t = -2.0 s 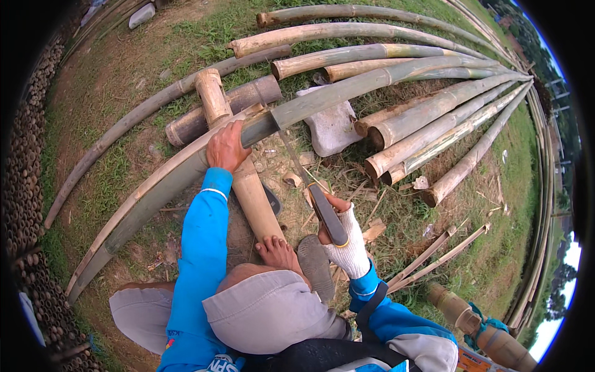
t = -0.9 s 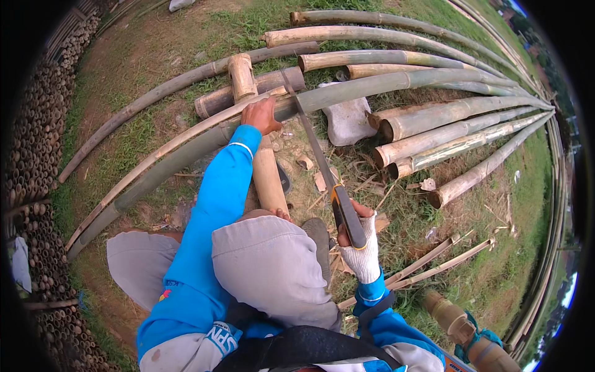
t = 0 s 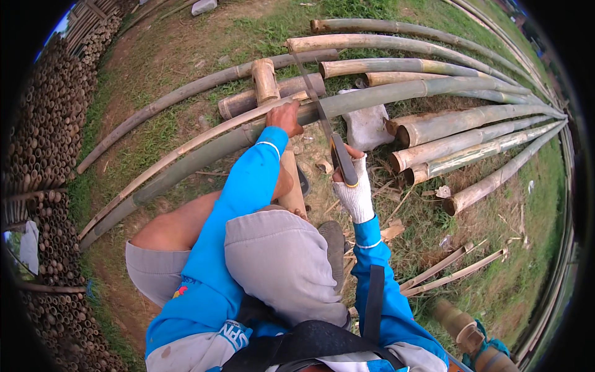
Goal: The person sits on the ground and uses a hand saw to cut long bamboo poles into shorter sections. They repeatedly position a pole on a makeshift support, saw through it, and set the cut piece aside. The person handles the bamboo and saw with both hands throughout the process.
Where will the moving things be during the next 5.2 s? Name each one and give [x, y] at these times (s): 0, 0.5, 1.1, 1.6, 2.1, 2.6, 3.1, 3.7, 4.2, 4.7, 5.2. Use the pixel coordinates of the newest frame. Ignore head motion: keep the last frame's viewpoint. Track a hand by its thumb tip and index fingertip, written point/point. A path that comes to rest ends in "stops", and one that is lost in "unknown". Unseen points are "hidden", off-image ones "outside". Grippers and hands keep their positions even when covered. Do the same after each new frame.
hand saw with black and yellow handle: [325, 126] [323, 141] [326, 141] [333, 181] [337, 198] [328, 161] [314, 120] [324, 137] [323, 123] [330, 153] [330, 183]
thin bamboo measuring stick: [181, 151] [182, 147] [185, 149] [181, 152] [183, 150] [205, 142] [206, 142] [212, 137] [210, 145] [206, 143] [198, 147]
green bamboo section: [184, 167] [185, 166] [184, 167] [184, 169] [183, 168] [199, 160] [200, 159] [205, 156] [201, 161] [201, 160] [193, 164]
long green bamboo pole: [423, 88] [415, 85] [410, 88] [411, 86] [407, 85] [406, 92] [399, 89] [393, 91] [397, 92] [395, 93] [385, 92]
right hand: [335, 174]/[344, 147] [336, 189]/[344, 162] [334, 188]/[342, 161] [342, 236]/[351, 209] [342, 250]/[353, 223] [333, 216]/[342, 188] [313, 166]/[325, 139] [326, 191]/[337, 162] [323, 167]/[333, 141] [334, 204]/[346, 177] [339, 239]/[349, 211]

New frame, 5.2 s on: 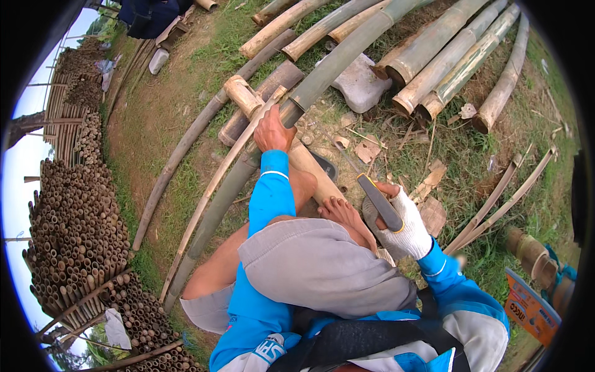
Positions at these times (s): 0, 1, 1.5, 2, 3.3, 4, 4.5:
hand saw with black and yellow handle: [346, 160] [327, 143] [317, 110] [313, 108] [335, 141] [309, 114] [337, 148]
thin bamboo measuring stick: [210, 188] [212, 192] [216, 188] [217, 188] [177, 236] stops
green bamboo section: [222, 197] [224, 200] [226, 195] [227, 194] [293, 115] stops
long green bamboo pole: [358, 39] [357, 40] [362, 39] [364, 37] [375, 33] [374, 39] [363, 35]
left hand: [292, 125]/[276, 105] [293, 126]/[277, 106] [296, 122]/[281, 102] [296, 121]/[281, 102] [338, 97]/[320, 75] [340, 96]/[324, 74] [329, 94]/[310, 73]
right hand: [379, 212]/[376, 181] [357, 191]/[355, 157] [328, 148]/[327, 119] [324, 144]/[323, 116] [365, 212]/[367, 173] [339, 166]/[333, 135] [367, 221]/[366, 185]

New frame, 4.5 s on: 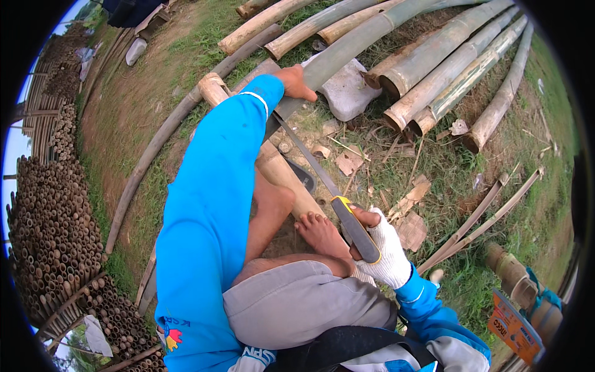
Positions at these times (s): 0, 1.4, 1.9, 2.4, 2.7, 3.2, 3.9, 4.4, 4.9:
hand saw with black and yellow handle: [325, 179] [369, 207] [366, 188] [362, 187] [359, 186] [354, 186] stops
green bamboo section: [270, 126] [198, 195] [191, 211] [191, 228] [193, 220] [210, 220] [231, 226] [195, 159] [160, 109]
long green bamboo pole: [358, 39] [350, 11] stops
left hand: [315, 101]/[296, 75] [227, 154]/[220, 124] [220, 245]/[205, 230] [257, 269]/[242, 262] [253, 254]/[240, 248] [180, 249]/[190, 241] [187, 241]/[197, 235] [140, 185]/[147, 183] [116, 139]/[121, 132]
right hand: [350, 248]/[351, 212] [385, 279]/[389, 249] [384, 239]/[380, 226] [291, 117]/[302, 104] [293, 109]/[301, 96] [307, 112]/[307, 111] [418, 119]/[409, 116] [366, 54]/[364, 57] [230, 25]/[229, 15]

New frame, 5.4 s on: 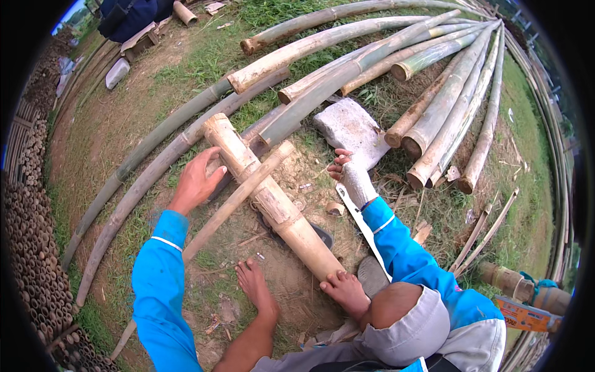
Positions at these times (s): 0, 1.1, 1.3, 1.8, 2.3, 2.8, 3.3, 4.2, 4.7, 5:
thin bamboo measuring stick: [218, 219] [242, 209] [250, 248] [245, 270] [231, 280] [236, 280] [213, 331] [169, 289] [210, 209] [245, 169]
long green bamboo pole: [353, 69] [353, 71] [341, 72] [282, 122] [259, 124] [278, 137] [211, 220] [218, 223] [266, 168] [274, 163]
left hand: [223, 170]/[218, 150] [257, 162]/[250, 128] [202, 205]/[192, 171] [126, 296]/[111, 281] [201, 205]/[184, 177] [194, 260]/[182, 227] [161, 299]/[142, 290] [187, 260]/[192, 251] [192, 245]/[169, 232] [208, 253]/[185, 226]
right hand: [339, 156]/[335, 150] [283, 157]/[280, 150] [316, 181]/[310, 175] [327, 200]/[326, 196] [296, 249]/[281, 230] [283, 267]/[266, 254] [307, 296]/[290, 285] [309, 146]/[279, 142] [303, 126]/[289, 118] [293, 142]/[287, 119]

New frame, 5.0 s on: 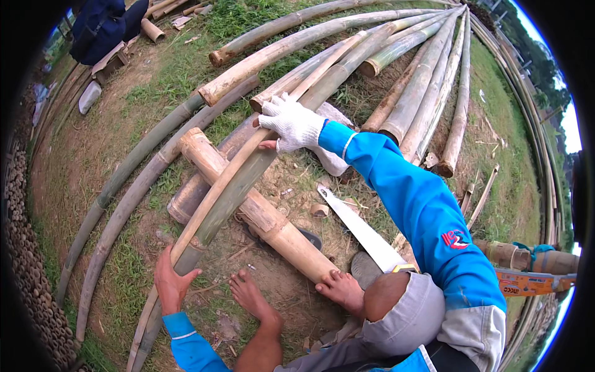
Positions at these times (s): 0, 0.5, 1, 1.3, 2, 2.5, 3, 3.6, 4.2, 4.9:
thin bamboo measuring stick: [223, 181] [232, 177] [201, 230] [197, 221] [163, 282] [177, 308] [179, 312] [190, 320] [189, 322] [222, 273]
long green bamboo pole: [251, 172] [241, 184] [246, 160] [220, 215] [185, 266] [196, 300] [200, 303] [206, 305] [209, 306] [284, 218]
left hand: [198, 271]/[170, 247] [181, 277]/[163, 258] [150, 335]/[132, 323] [156, 331]/[134, 316] [172, 308]/[149, 291] [168, 346]/[148, 334] [178, 342]/[152, 331] [182, 345]/[158, 337] [186, 350]/[166, 343] [232, 301]/[217, 265]
right hand: [267, 149]/[259, 127] [277, 156]/[258, 143] [228, 216]/[212, 206] [226, 203]/[217, 183] [265, 167]/[234, 155] [242, 253]/[208, 250] [239, 249]/[210, 261] [249, 262]/[216, 270] [249, 270]/[219, 280] [243, 257]/[236, 250]

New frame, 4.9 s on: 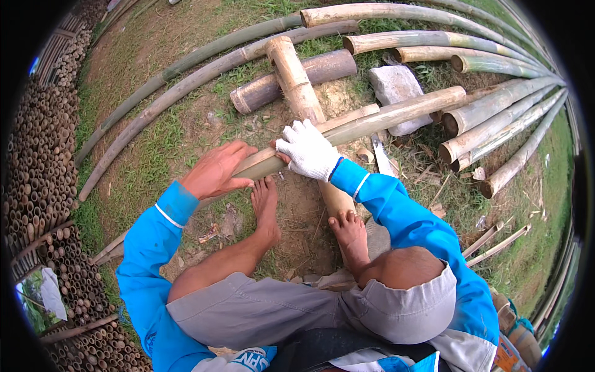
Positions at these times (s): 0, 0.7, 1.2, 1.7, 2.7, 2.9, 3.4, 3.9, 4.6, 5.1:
hand saw with black and yellow handle: [384, 163] [388, 190] [384, 211] [388, 214] [449, 202] [407, 157] [401, 141] [406, 166] [407, 186] [395, 143]
thin bamboo measuring stick: [256, 159] [238, 167] [245, 161] [227, 171] [223, 181] [221, 183] [223, 178] [227, 176] [229, 172] [216, 166]
long green bamboo pole: [335, 138] [284, 148] [278, 153] [280, 151] [276, 160] [273, 162] [275, 158] [278, 156] stops
left hand: [251, 187]/[256, 149] [333, 144]/[334, 108] [343, 139]/[336, 107] [344, 137]/[337, 105] [346, 139]/[343, 107] [346, 141]/[344, 111] [346, 138]/[345, 107] [346, 137]/[345, 107] [341, 139]/[340, 108] [340, 134]/[348, 108]
right hand: [281, 156]/[278, 146] [385, 190]/[395, 176] [398, 256]/[411, 252] [391, 280]/[396, 267] [470, 286]/[469, 258] [433, 213]/[422, 204] [424, 188]/[419, 177] [417, 226]/[425, 198] [413, 242]/[423, 216] [403, 193]/[412, 167]

